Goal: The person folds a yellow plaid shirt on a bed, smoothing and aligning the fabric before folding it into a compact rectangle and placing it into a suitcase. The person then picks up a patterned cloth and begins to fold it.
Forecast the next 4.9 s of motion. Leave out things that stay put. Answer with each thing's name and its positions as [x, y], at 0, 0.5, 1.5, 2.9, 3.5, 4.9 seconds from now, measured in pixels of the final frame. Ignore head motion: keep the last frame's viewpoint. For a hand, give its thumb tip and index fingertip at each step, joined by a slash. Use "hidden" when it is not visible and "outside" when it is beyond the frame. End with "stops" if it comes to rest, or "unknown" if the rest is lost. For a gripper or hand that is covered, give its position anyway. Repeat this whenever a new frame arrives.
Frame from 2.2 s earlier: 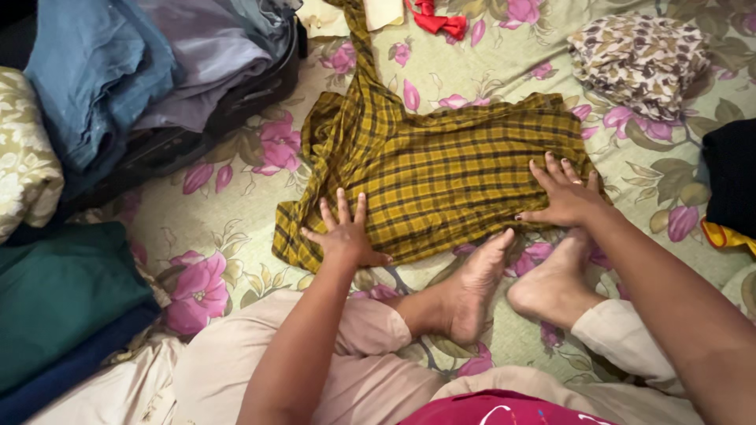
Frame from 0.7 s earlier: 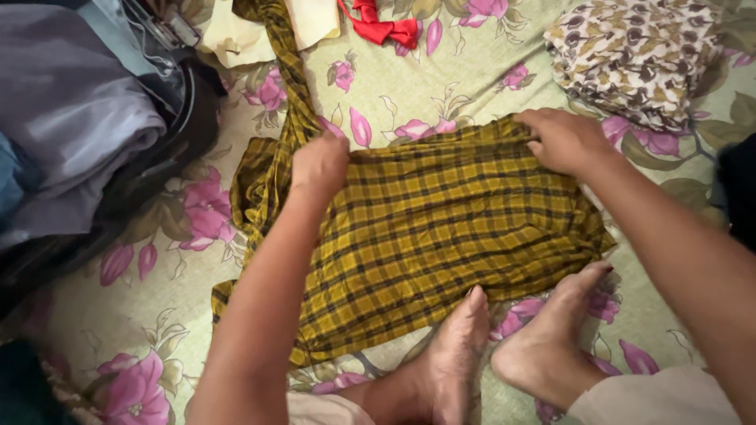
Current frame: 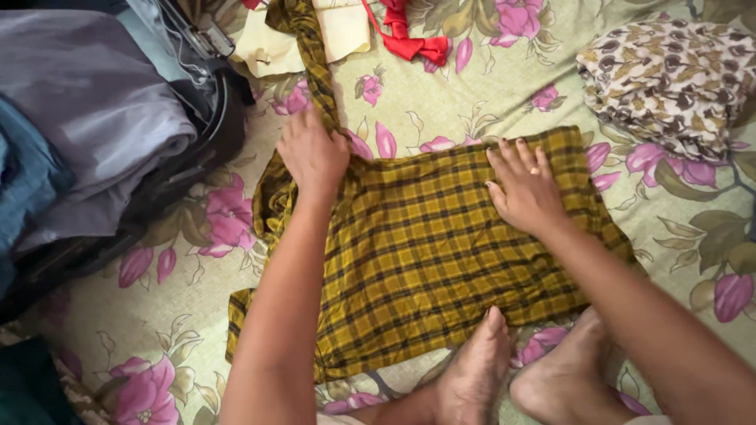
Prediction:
yellow plaid shirt: [431, 254] [426, 253] [430, 270] [419, 254] [422, 257] [432, 246]
left hand: [332, 136]/[309, 108] [348, 164]/[356, 142] [399, 301]/[408, 292] [346, 258]/[337, 263] [309, 258]/[293, 257] [296, 270]/[277, 268]
right hand: [488, 184]/[492, 148] [490, 185]/[492, 151] [677, 263]/[627, 234] [429, 238]/[439, 207] [413, 234]/[396, 199] [624, 273]/[623, 234]

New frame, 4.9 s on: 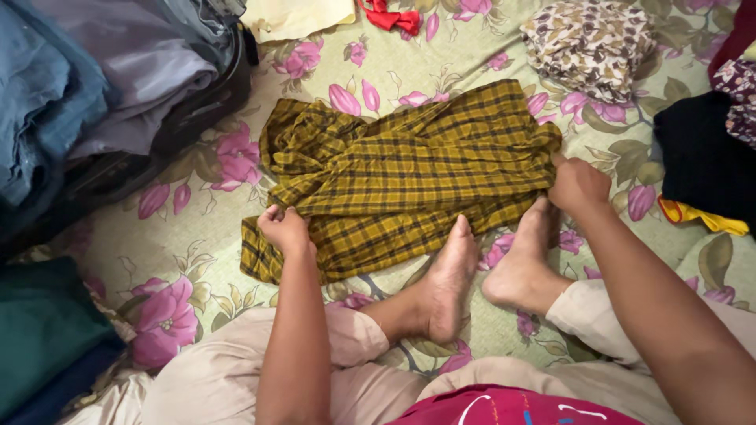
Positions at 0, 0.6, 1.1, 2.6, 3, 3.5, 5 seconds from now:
left hand: [292, 206]/[275, 206] [348, 194]/[323, 183] [301, 149]/[306, 136] [327, 185]/[326, 190] [337, 189]/[322, 188] [312, 184]/[309, 194] [330, 198]/[333, 171]
right hand: [557, 188]/[555, 159] [479, 190]/[494, 144] [423, 191]/[441, 142] [485, 215]/[489, 207] [534, 148]/[528, 134] [519, 175]/[527, 161] [463, 206]/[458, 175]

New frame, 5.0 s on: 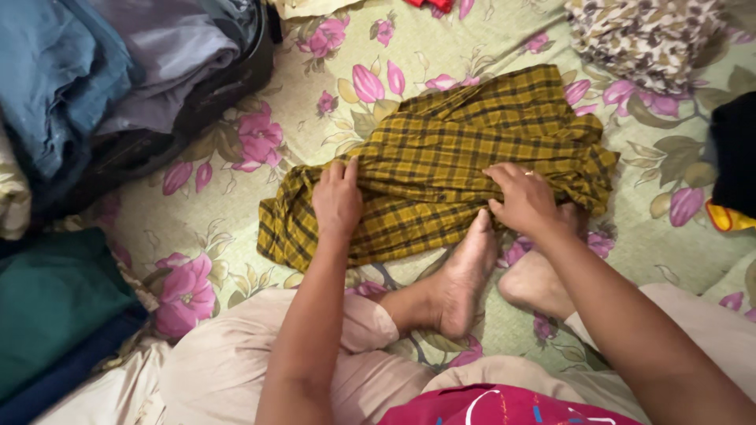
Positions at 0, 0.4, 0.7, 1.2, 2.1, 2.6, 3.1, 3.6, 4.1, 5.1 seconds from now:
yellow plaid shirt: [443, 171] [444, 170] [439, 174] [442, 211] [406, 178] [383, 134] [418, 158] outside [447, 117] [455, 128]
left hand: [350, 184]/[355, 157] [353, 171]/[351, 161] [350, 165]/[344, 159] [434, 159]/[422, 97] outside [190, 116]/outside [75, 111]/[72, 81] outside [293, 197]/[290, 189] [325, 122]/[303, 128]
right hand: [490, 202]/[487, 169] [572, 169]/[562, 152] [611, 114]/[594, 103] [402, 164]/[402, 143] [582, 137]/[567, 106] [638, 138]/[625, 107] [660, 124]/[636, 98] outside [591, 166]/[584, 158] [597, 118]/[627, 96]

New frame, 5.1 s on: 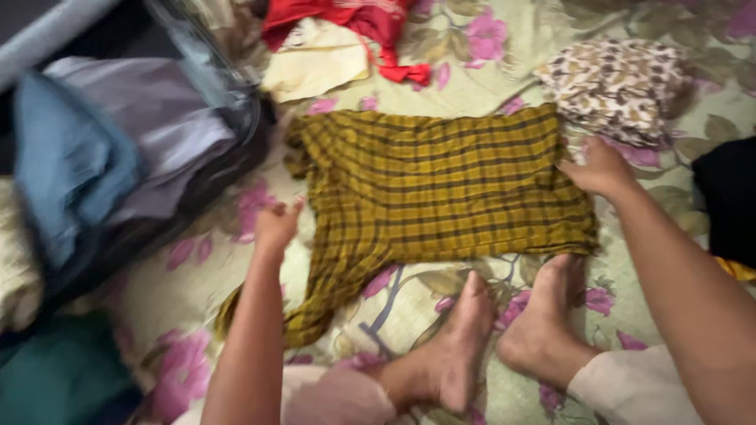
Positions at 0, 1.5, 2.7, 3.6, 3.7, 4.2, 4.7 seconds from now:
yellow plaid shirt: [425, 189] [421, 196] [427, 190] [416, 193] [415, 198] stops
left hand: [298, 198]/[279, 204] [430, 177]/[424, 148] [363, 233]/[336, 207] [295, 339]/[274, 317] [268, 365]/[243, 345] [258, 358]/[254, 356] [243, 258]/[258, 254]
right hand: [561, 167]/[587, 143] [455, 172]/[460, 138] [541, 215]/[564, 173] [478, 271]/[488, 216] [476, 276]/[491, 218] [471, 279]/[483, 213] [468, 282]/[477, 218]

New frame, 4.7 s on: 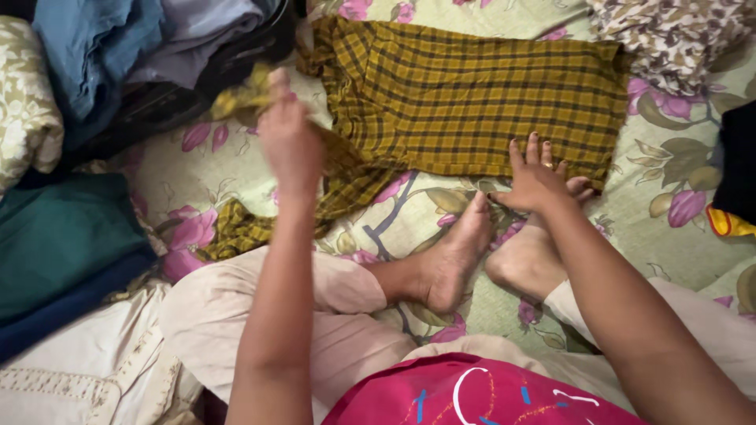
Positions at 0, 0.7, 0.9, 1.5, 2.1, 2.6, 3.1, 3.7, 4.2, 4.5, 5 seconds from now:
left hand: [294, 113]/[308, 112] [387, 131]/[391, 119] [384, 139]/[375, 118] [353, 133]/[353, 129] [418, 139]/[415, 121] [408, 174]/[407, 154] [348, 119]/[356, 109] [343, 93]/[340, 91] [411, 84]/[402, 85] [421, 130]/[422, 113] [408, 157]/[409, 126]
right hand: [490, 199]/[514, 140] [564, 119]/[564, 124] [584, 113]/[578, 110] [620, 117]/[607, 98] [566, 128]/[577, 116] [606, 134]/[613, 127] [549, 103]/[542, 80] [593, 74]/[591, 74] [554, 105]/[541, 70] [561, 112]/[556, 92] [605, 142]/[589, 104]

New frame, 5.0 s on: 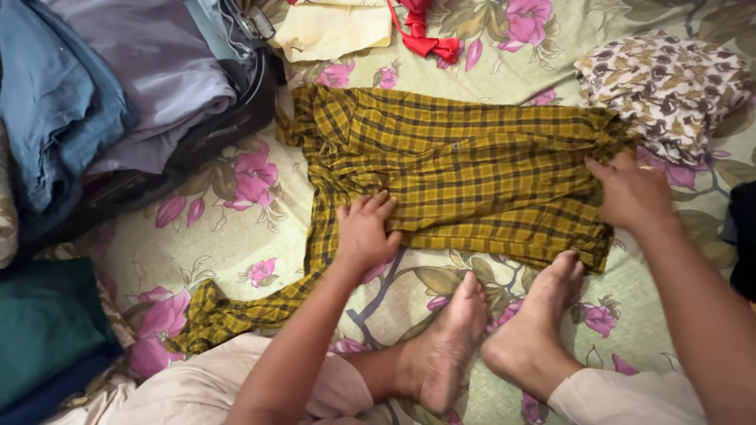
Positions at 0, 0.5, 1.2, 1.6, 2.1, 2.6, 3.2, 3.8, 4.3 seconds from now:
yellow plaid shirt: [449, 175] [449, 175] [442, 178] [440, 172] [445, 173] [442, 178] [431, 174] [443, 178] [457, 167]
left hand: [395, 233]/[395, 198] [328, 160]/[333, 155] [365, 147]/[358, 147] [397, 193]/[408, 171] [391, 225]/[406, 187] [403, 184]/[384, 147] [446, 168]/[433, 141] [431, 175]/[403, 139] [323, 247]/[296, 230]
right hand: [609, 207]/[589, 165] [572, 155]/[569, 128] [541, 163]/[541, 131] [582, 166]/[572, 144] [611, 196]/[596, 161] [529, 169]/[551, 129] [449, 175]/[454, 138] [543, 169]/[568, 129] [495, 251]/[505, 199]

